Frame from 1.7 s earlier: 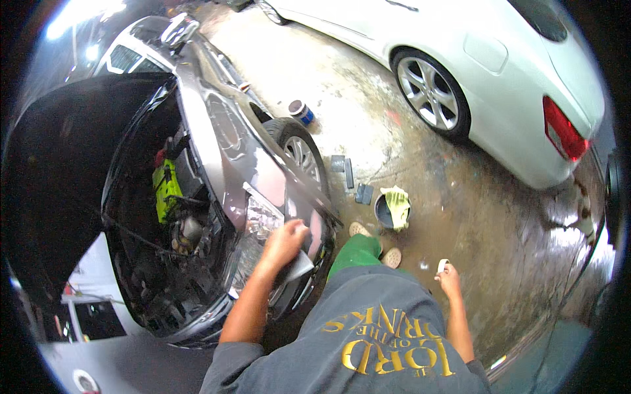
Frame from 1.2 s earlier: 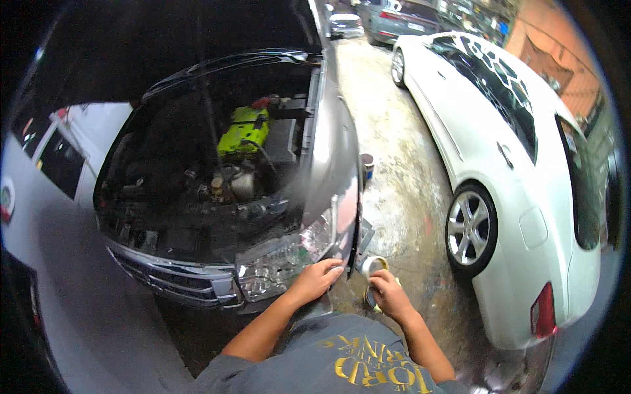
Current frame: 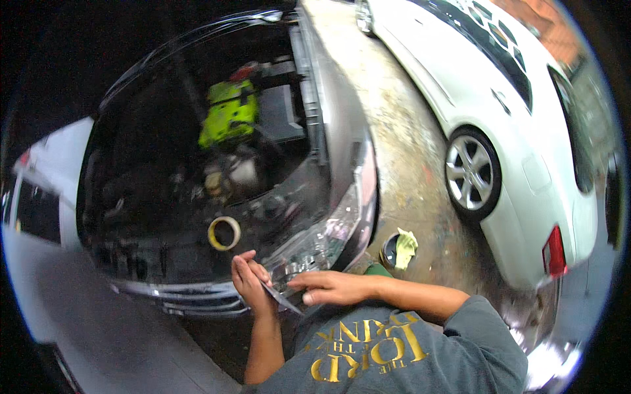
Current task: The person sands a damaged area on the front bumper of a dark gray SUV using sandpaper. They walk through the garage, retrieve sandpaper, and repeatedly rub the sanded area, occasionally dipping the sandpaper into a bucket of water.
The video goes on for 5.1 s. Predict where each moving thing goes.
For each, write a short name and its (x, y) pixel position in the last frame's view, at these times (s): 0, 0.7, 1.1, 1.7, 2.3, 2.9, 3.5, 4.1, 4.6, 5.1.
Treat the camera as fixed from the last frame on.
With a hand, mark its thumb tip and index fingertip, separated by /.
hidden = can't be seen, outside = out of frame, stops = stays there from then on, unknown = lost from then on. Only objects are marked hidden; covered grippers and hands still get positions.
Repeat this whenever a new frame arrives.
matte gray metal spreader: (281, 298) (395, 267) (393, 259) (370, 250) (408, 203) (383, 151) (373, 69) (374, 75) (374, 77) (375, 83)
shiny stained metal spreader: (281, 298) (395, 267) (395, 262) (419, 247) (411, 229) (423, 221) (384, 206) (377, 211) (381, 204) (389, 187)
left hand: (236, 259)/(254, 254) (388, 269)/(389, 263) (381, 264)/(382, 262) (367, 250)/(370, 234) (401, 226)/(403, 220) (385, 140)/(390, 137) (387, 64)/(397, 70) (390, 64)/(401, 70) (395, 64)/(402, 68) (397, 66)/(401, 72)
right hand: (305, 305)/(290, 282) (401, 288)/(389, 286) (403, 281)/(392, 284) (424, 267)/(414, 265) (419, 249)/(419, 236) (422, 234)/(419, 232) (382, 213)/(381, 210) (370, 220)/(377, 207) (375, 209)/(380, 197) (380, 193)/(380, 192)

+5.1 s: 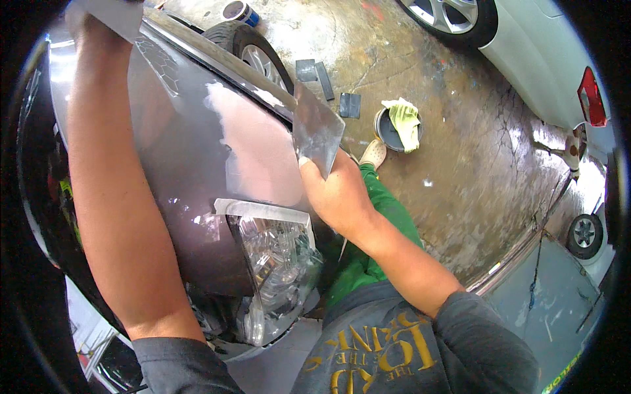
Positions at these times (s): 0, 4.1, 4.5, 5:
matte gray metal spreader: (110, 14) (120, 30) (92, 38) (91, 45)
shiny stained metal spreader: (317, 130) (323, 132) (319, 141) (291, 160)
right hand: (306, 162)/(307, 150) (304, 161)/(304, 145) (314, 165)/(310, 137) (305, 181)/(300, 139)

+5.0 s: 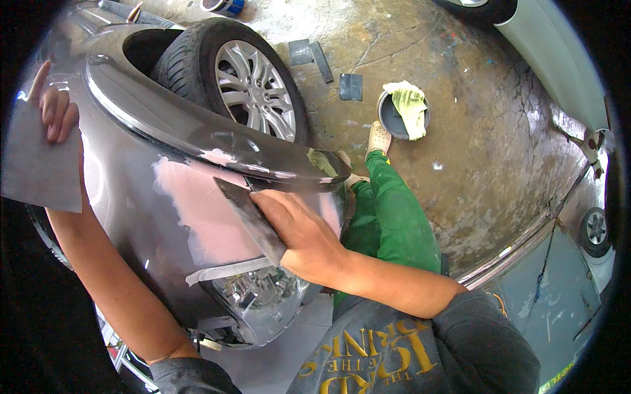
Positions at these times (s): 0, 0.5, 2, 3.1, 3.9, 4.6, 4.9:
matte gray metal spreader: (41, 160) (40, 161) (34, 169) (36, 175) (32, 184) (33, 188) (36, 184)
shiny stained metal spreader: (250, 219) (278, 192) (414, 143) (257, 246) (246, 245) (231, 238) (226, 237)
right hand: (268, 235)/(258, 195) (268, 225)/(263, 184) (396, 166)/(392, 169) (278, 235)/(246, 219) (270, 229)/(240, 213) (257, 223)/(224, 208) (252, 221)/(220, 205)

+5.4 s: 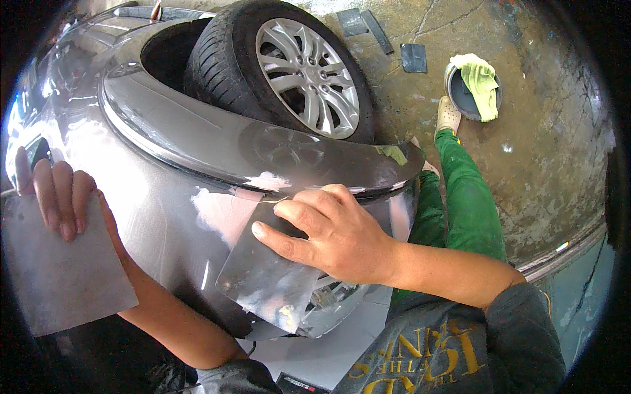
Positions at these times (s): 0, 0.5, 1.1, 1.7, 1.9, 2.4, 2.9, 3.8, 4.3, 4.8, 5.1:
matte gray metal spreader: (69, 266) (68, 261) (70, 264) (69, 262) (70, 262) (68, 263) (69, 264) (60, 253) (63, 261) (69, 253) (68, 234)
shiny stained metal spreader: (269, 268) (266, 277) (297, 266) (268, 266) (278, 269) (289, 266) (254, 265) (471, 46) (490, 190) (520, 161) (520, 144)
left hand: (15, 198)/(31, 132) (16, 192)/(33, 145) (17, 195)/(36, 133) (17, 196)/(35, 132) (17, 195)/(35, 134) (14, 201)/(33, 132) (15, 197)/(34, 136) (25, 199)/(30, 140) (25, 205)/(32, 149) (33, 198)/(42, 143) (37, 188)/(46, 136)
right hand: (298, 248)/(267, 231) (298, 257)/(262, 240) (322, 245)/(287, 237) (295, 246)/(259, 234) (306, 248)/(270, 236) (313, 243)/(276, 235) (285, 239)/(244, 229) (448, 78)/(456, 46) (489, 206)/(493, 208) (517, 177)/(522, 177) (508, 161)/(505, 165)

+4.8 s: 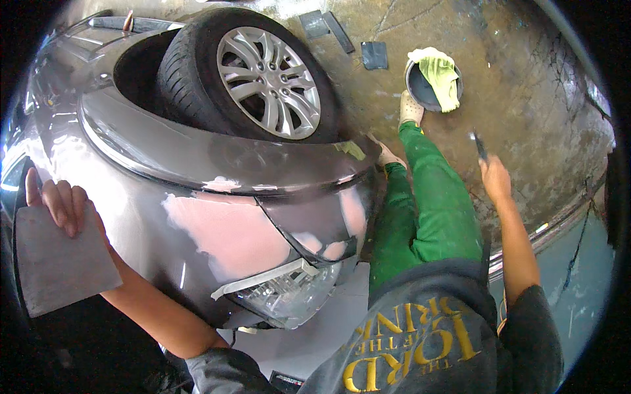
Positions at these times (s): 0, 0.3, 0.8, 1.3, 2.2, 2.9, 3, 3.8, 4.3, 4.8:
matte gray metal spreader: (65, 258) (62, 244) (56, 203) (477, 316) (548, 242) hidden hidden hidden hidden hidden
shiny stained metal spreader: (480, 147) (477, 131) (508, 206) (513, 316) (552, 241) hidden hidden hidden hidden hidden
left hand: (31, 213)/(36, 166) (32, 205)/(37, 158) (34, 192)/(38, 173) (465, 321)/(468, 313) unknown
right hand: (477, 162)/(484, 162) (465, 148)/(463, 152) (492, 216)/(488, 211) (498, 328)/(502, 309) (548, 235)/(548, 234) unknown

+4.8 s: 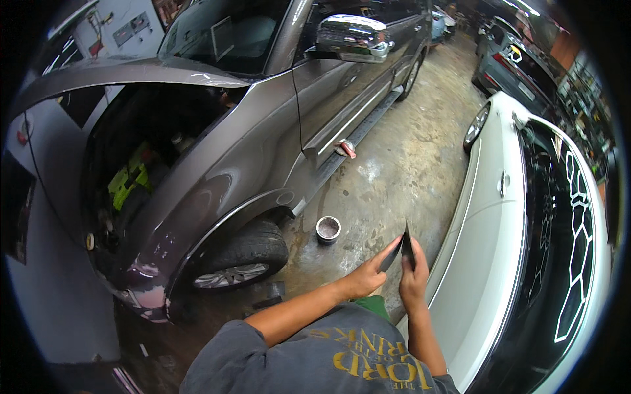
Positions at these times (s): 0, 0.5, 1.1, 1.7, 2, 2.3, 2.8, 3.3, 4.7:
matte gray metal spreader: (408, 246) (428, 191) (428, 157) (436, 145) (437, 152) (438, 142) (433, 181) (461, 177) (454, 171)
shiny stained metal spreader: (390, 255) (399, 197) (422, 176) (425, 176) (410, 179) (414, 170) (420, 158) (438, 179) (444, 151)
left hand: (383, 270)/(398, 236) (390, 192)/(378, 179) (426, 187)/(418, 158) (421, 185)/(415, 171) (398, 175)/(400, 174) (415, 176)/(411, 175) (426, 166)/(420, 162) (446, 193)/(435, 201) (434, 153)/(441, 156)
right hand: (402, 264)/(403, 245) (432, 198)/(425, 187) (434, 179)/(426, 163) (437, 154)/(430, 148) (442, 159)/(435, 146) (445, 130)/(442, 125) (435, 168)/(431, 161) (464, 168)/(456, 170) (464, 171)/(453, 167)

